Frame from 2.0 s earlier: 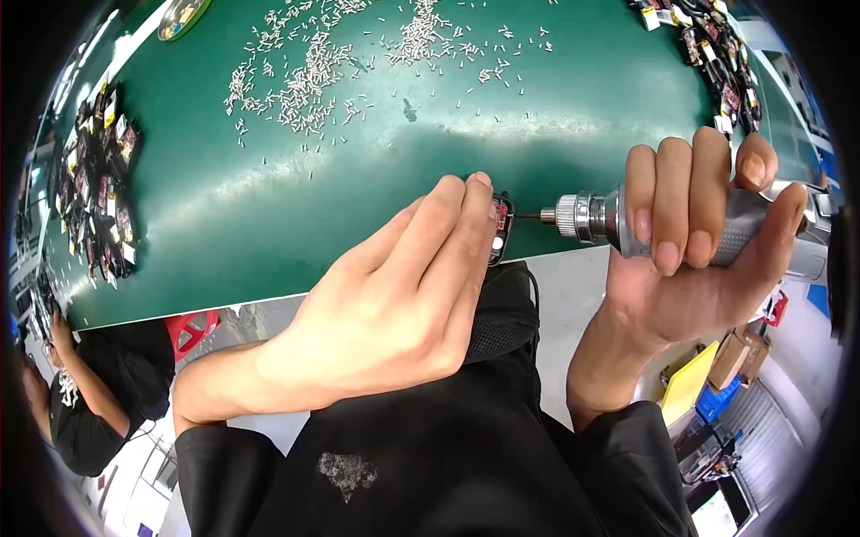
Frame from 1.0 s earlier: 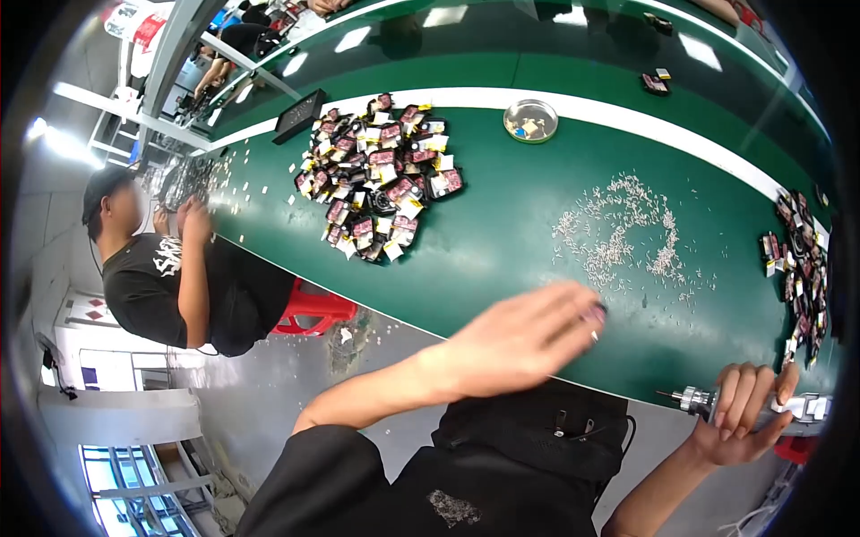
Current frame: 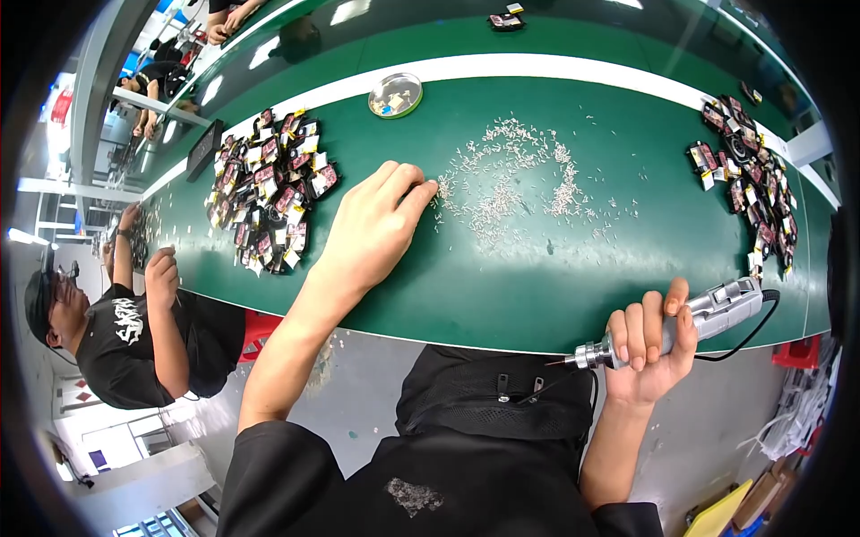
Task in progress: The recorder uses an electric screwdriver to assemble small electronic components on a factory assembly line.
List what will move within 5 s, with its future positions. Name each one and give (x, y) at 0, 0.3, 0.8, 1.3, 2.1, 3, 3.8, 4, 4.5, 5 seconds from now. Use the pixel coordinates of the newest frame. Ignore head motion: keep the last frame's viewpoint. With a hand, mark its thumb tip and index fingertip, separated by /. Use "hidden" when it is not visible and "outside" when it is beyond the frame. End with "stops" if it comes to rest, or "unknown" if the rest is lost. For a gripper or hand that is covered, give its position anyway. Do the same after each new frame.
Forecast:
silver electric screwdriver: (672, 326) (672, 335) (681, 369) (673, 364) (680, 351) (675, 330) (631, 369) (628, 368) (660, 371) (706, 322)
small black electronic module: (505, 21) (505, 21) hidden hidden hidden (433, 32) (583, 308) (584, 308) (587, 325) (587, 328)
tiny silver screw: hidden hidden (530, 351) (536, 367) (550, 349) hidden hidden hidden hidden hidden
left hand: (422, 199)/(429, 187) (425, 189)/(424, 182) (523, 347)/(521, 343) (534, 355)/(535, 367) (547, 344)/(545, 343) (437, 38)/(420, 26) (554, 313)/(583, 290) (554, 314)/(577, 292) (544, 346)/(576, 316) (538, 349)/(573, 317)
right hand: (689, 306)/(674, 310) (690, 310)/(675, 317) (755, 346)/(738, 345) (745, 341)/(728, 339) (742, 329)/(726, 324) (671, 308)/(661, 310) (606, 364)/(602, 360) (598, 356)/(594, 354) (649, 372)/(636, 364) (757, 298)/(720, 298)

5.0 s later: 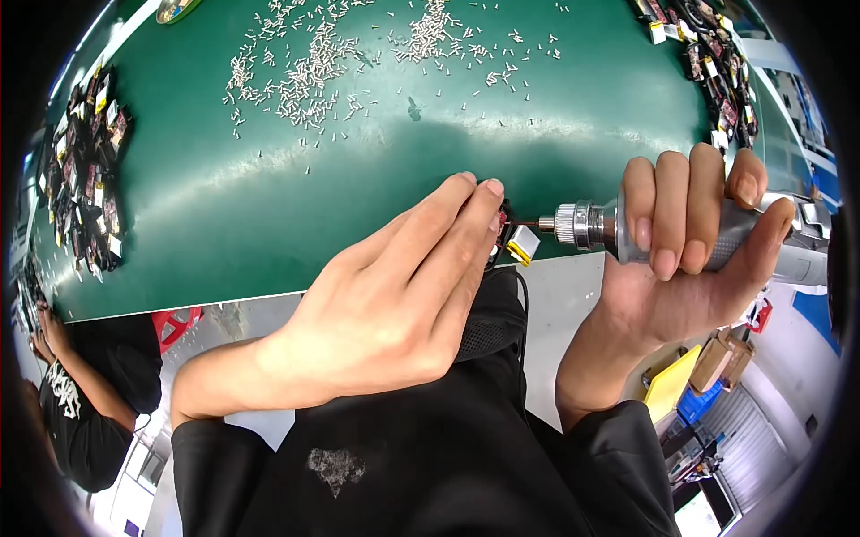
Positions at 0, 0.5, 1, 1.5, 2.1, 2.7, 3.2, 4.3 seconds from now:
silver electric screwdriver: (719, 235) (705, 232) (724, 257) (651, 221) (655, 232) (668, 240) (706, 316) (715, 267)
small black electronic module: (503, 232) (502, 224) (256, 160) hidden hidden hidden hidden hidden
tiny silver screw: hidden hidden hidden hidden hidden (321, 191) (448, 303) (476, 261)
left hand: (430, 267)/(476, 214) (438, 261)/(479, 209) (236, 201)/(218, 138) (99, 139)/(88, 110) (221, 113)/(221, 96) (303, 194)/(301, 185) (416, 295)/(434, 300) (336, 157)/(345, 144)
right hand: (795, 217)/(751, 204) (771, 212)/(702, 211) (775, 278)/(753, 247) (677, 204)/(654, 197) (677, 207)/(659, 207) (689, 209)/(673, 207) (800, 299)/(790, 294) (756, 234)/(743, 225)

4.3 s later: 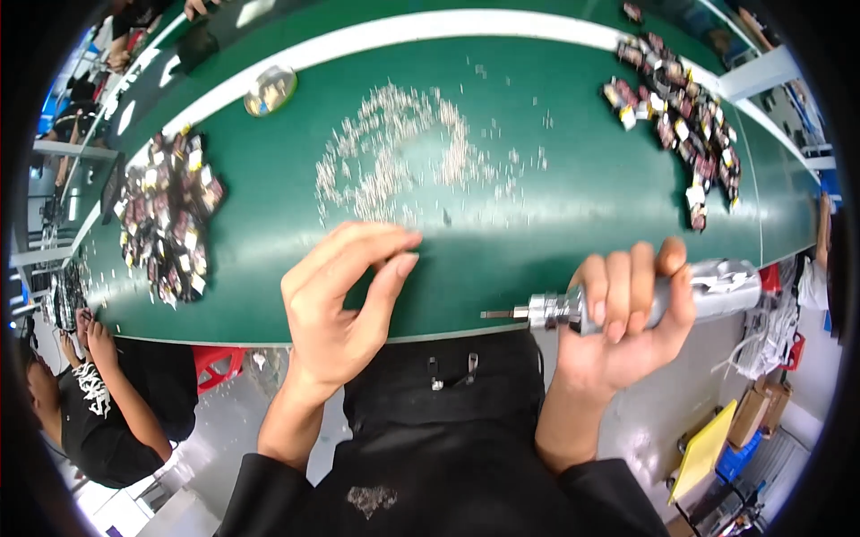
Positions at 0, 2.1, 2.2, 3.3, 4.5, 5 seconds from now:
silver electric screwdriver: (652, 301) (581, 333) (583, 333) (642, 291) (617, 273) (620, 272)
small black electronic module: hidden (513, 286) (514, 287) (520, 307) hidden hidden
left hand: (404, 251)/(409, 243) (479, 316)/(505, 282) (480, 318)/(505, 284) (484, 324)/(507, 289) (156, 195)/(141, 177) (144, 226)/(136, 208)
right hand: (685, 269)/(668, 265) (538, 330)/(529, 324) (540, 331)/(530, 326) (683, 263)/(643, 272) (616, 251)/(605, 258) (617, 254)/(607, 260)

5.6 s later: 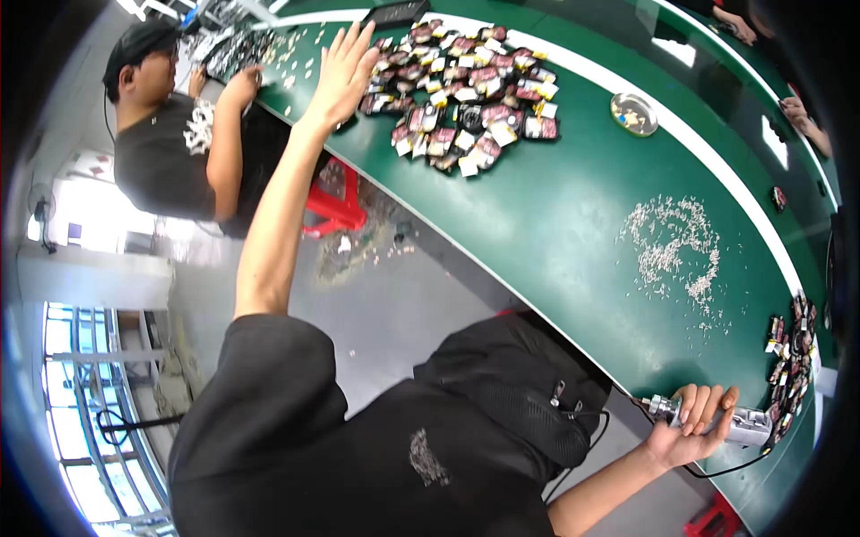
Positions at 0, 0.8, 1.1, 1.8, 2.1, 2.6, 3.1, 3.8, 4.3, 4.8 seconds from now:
silver electric screwdriver: (712, 419) (711, 425) (708, 425) (719, 459) (717, 460) (715, 458) (713, 454) (710, 452) (719, 445) (706, 432)
tiny silver screw: hidden hidden hidden (646, 404) (643, 393) (646, 403) (647, 405) (643, 407) (650, 393) (633, 381)
left hand: (380, 57)/(378, 27) (598, 243)/(614, 232) (598, 236)/(608, 234) (639, 399)/(649, 394) (641, 388)/(653, 388) (647, 395)/(650, 392) (650, 398)/(642, 403) (644, 400)/(634, 404) (663, 382)/(667, 370) (697, 121)/(698, 98)
right hand: (732, 406)/(726, 403) (729, 416)/(721, 414) (728, 419)/(720, 417) (755, 471)/(750, 465) (752, 469)/(747, 464) (753, 469)/(750, 464) (753, 464)/(748, 459) (751, 463)/(745, 455) (753, 450)/(748, 443) (715, 416)/(707, 413)

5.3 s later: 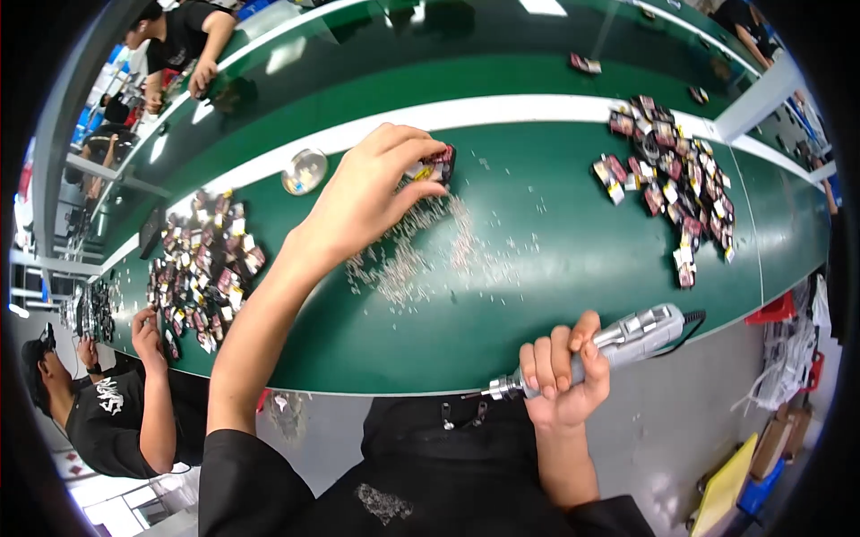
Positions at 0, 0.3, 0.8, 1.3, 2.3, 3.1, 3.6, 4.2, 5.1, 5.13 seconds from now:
silver electric screwdriver: (591, 352) (584, 382) (568, 389) (568, 387) (598, 347) (634, 371) (579, 346) (583, 350) (582, 394) (580, 394)
small black electronic module: (434, 166) (483, 345) (503, 347) (508, 352) (506, 360) (405, 351) hidden hidden hidden hidden
tiny silver screw: (465, 396) (461, 426) hidden hidden hidden hidden hidden hidden hidden hidden
left hand: (431, 191)/(438, 147) (468, 372)/(488, 329) (479, 367)/(484, 349) (477, 377)/(498, 348) (469, 385)/(495, 353) (391, 367)/(394, 332) (285, 280)/(281, 261) (332, 253)/(329, 248) (427, 388)/(436, 394) (431, 391)/(441, 399)
right hand: (593, 339)/(580, 347) (574, 383)/(566, 384) (532, 386)/(528, 384) (537, 387)/(531, 381) (650, 327)/(613, 340) (659, 372)/(649, 353) (592, 321)/(578, 327) (598, 327)/(583, 334) (643, 361)/(620, 364) (644, 365)/(622, 367)

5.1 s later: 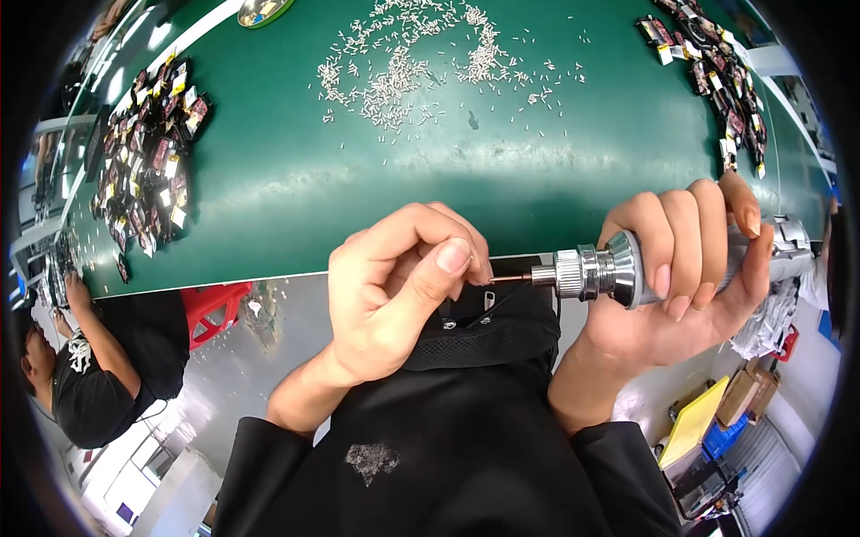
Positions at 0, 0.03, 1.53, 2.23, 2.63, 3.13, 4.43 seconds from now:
silver electric screwdriver: (692, 264) (690, 265) (703, 237) (672, 211) (680, 220) (649, 275) (716, 243)
small black electronic module: hidden hidden hidden outside outside (536, 220) (545, 229)
tiny silver screw: (489, 279) (488, 276) (529, 237) (512, 239) (522, 254) (496, 328) (564, 229)
left hand: (453, 247)/(460, 261) (460, 251)/(469, 267) (458, 182)/(480, 188) outside outside (497, 247)/(543, 196) (490, 249)/(529, 205)
right hand: (769, 229)/(750, 225) (773, 232)/(755, 228) (764, 222)/(750, 214) (680, 191)/(664, 193) (686, 199)/(670, 205) (650, 264)/(641, 269) (782, 237)/(751, 224)

